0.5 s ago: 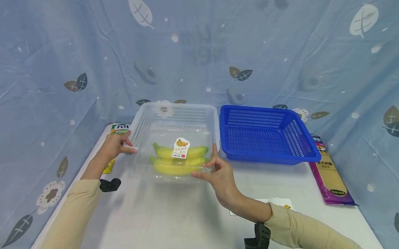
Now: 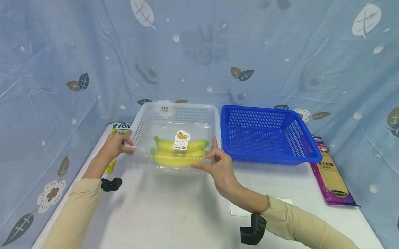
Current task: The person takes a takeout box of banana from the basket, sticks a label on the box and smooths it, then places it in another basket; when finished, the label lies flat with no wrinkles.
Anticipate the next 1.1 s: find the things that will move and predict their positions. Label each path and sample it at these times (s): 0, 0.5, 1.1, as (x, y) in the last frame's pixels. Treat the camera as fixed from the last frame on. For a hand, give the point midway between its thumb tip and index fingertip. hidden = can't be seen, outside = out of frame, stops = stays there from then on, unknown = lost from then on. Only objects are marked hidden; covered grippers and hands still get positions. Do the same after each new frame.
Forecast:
clear plastic box of bananas with label: (180, 147) (180, 142) (181, 136)
right hand: (199, 162) (198, 155) (198, 148)

